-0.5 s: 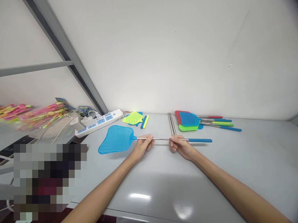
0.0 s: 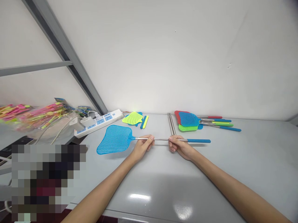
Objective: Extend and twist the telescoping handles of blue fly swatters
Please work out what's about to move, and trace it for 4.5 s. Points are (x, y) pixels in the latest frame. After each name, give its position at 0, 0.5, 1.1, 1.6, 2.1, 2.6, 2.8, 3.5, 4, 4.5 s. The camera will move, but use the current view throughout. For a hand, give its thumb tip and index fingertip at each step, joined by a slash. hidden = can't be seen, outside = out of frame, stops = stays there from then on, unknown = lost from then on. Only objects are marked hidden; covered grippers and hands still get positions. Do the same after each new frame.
blue fly swatter with telescoping metal handle: (155, 139) (155, 139) (150, 144) (149, 143) (147, 144) (147, 144) (147, 144) (145, 145) (146, 145) (147, 142)
left hand: (153, 137)/(154, 146) (153, 137)/(154, 146) (159, 141)/(165, 146) (159, 140)/(167, 141) (160, 140)/(168, 142) (160, 140)/(168, 141) (160, 140)/(169, 139) stops

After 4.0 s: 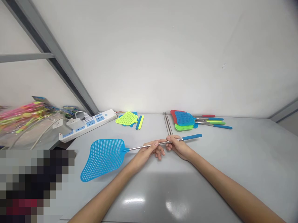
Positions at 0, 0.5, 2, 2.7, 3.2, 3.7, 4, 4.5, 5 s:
blue fly swatter with telescoping metal handle: (143, 147) (144, 144) (143, 143) (144, 142) (147, 141) stops
left hand: (158, 142)/(167, 139) (157, 140)/(165, 139) (157, 141)/(164, 140) (155, 139)/(162, 140) (156, 138)/(162, 140) (158, 135)/(164, 142) (166, 134)/(168, 146) (165, 134)/(165, 147) (165, 135)/(165, 148)

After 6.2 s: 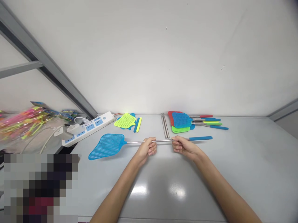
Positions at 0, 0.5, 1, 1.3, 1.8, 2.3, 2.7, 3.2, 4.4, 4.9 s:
blue fly swatter with telescoping metal handle: (148, 142) (147, 143) (141, 147) (141, 148) (139, 148) (142, 146) (141, 144) (141, 144) (148, 142) (150, 144)
left hand: (157, 139)/(151, 148) (157, 139)/(154, 150) (161, 141)/(157, 154) (164, 143)/(165, 157) (162, 143)/(165, 157) (159, 143)/(155, 154) (157, 141)/(154, 153) (157, 141)/(152, 152) (153, 140)/(147, 150) (155, 140)/(152, 152)
right hand: (172, 138)/(178, 143) (170, 140)/(176, 147) (166, 143)/(172, 150) (165, 144)/(169, 153) (164, 145)/(169, 153) (165, 143)/(170, 150) (167, 142)/(172, 148) (168, 141)/(173, 147) (173, 140)/(180, 146) (173, 140)/(179, 147)

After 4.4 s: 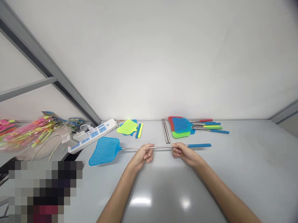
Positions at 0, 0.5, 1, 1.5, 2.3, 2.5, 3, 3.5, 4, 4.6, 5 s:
blue fly swatter with telescoping metal handle: (149, 147) (151, 149) (150, 148) (145, 150) (134, 161) (134, 155) (134, 165) (136, 162) (135, 160) stops
left hand: (154, 145)/(148, 156) (156, 146)/(154, 158) (160, 146)/(157, 155) (163, 149)/(164, 151) (166, 151)/(169, 161) (166, 149)/(166, 161) (167, 153)/(165, 164) (168, 156)/(163, 167) (167, 155)/(162, 166) (166, 155)/(161, 165) (164, 155)/(160, 163)
right hand: (173, 145)/(180, 151) (174, 145)/(180, 152) (174, 144)/(180, 150) (176, 143)/(180, 150) (166, 150)/(169, 161) (168, 147)/(169, 159) (168, 153)/(175, 160) (174, 156)/(182, 162) (176, 154)/(185, 162) (178, 153)/(186, 161) (179, 152)/(188, 160)

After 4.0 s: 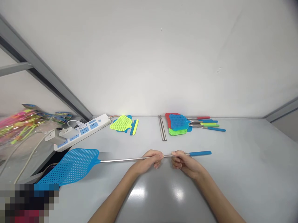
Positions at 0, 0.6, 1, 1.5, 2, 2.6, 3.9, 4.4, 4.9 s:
blue fly swatter with telescoping metal handle: (128, 159) (128, 158) (129, 157) (128, 157) (129, 157) (119, 159) (126, 158) (127, 158) (129, 157)
right hand: (173, 152)/(181, 160) (174, 152)/(182, 160) (176, 151)/(185, 159) (176, 151)/(185, 160) (177, 151)/(185, 160) (170, 152)/(176, 165) (170, 153)/(179, 163) (171, 153)/(181, 164) (172, 153)/(182, 164)

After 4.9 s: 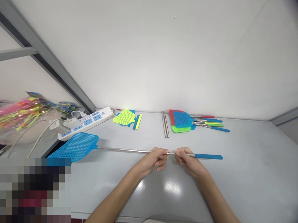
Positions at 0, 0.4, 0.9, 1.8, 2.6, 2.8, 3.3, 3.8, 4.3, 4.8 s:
blue fly swatter with telescoping metal handle: (132, 151) (132, 149) (124, 153) (130, 145) (133, 144) (132, 144) (131, 151) (129, 161) (128, 164) (127, 164)
left hand: (168, 151)/(158, 158) (168, 150)/(158, 158) (169, 147)/(167, 165) (170, 154)/(171, 157) (174, 154)/(164, 157) (177, 157)/(166, 156) (173, 160)/(167, 161) (171, 172)/(163, 173) (174, 179)/(165, 179) (172, 180)/(162, 179)
right hand: (176, 150)/(184, 161) (176, 150)/(184, 161) (176, 146)/(176, 162) (179, 148)/(186, 160) (188, 150)/(200, 165) (185, 149)/(196, 163) (177, 152)/(184, 166) (179, 166)/(193, 182) (185, 171)/(198, 190) (188, 175)/(202, 193)

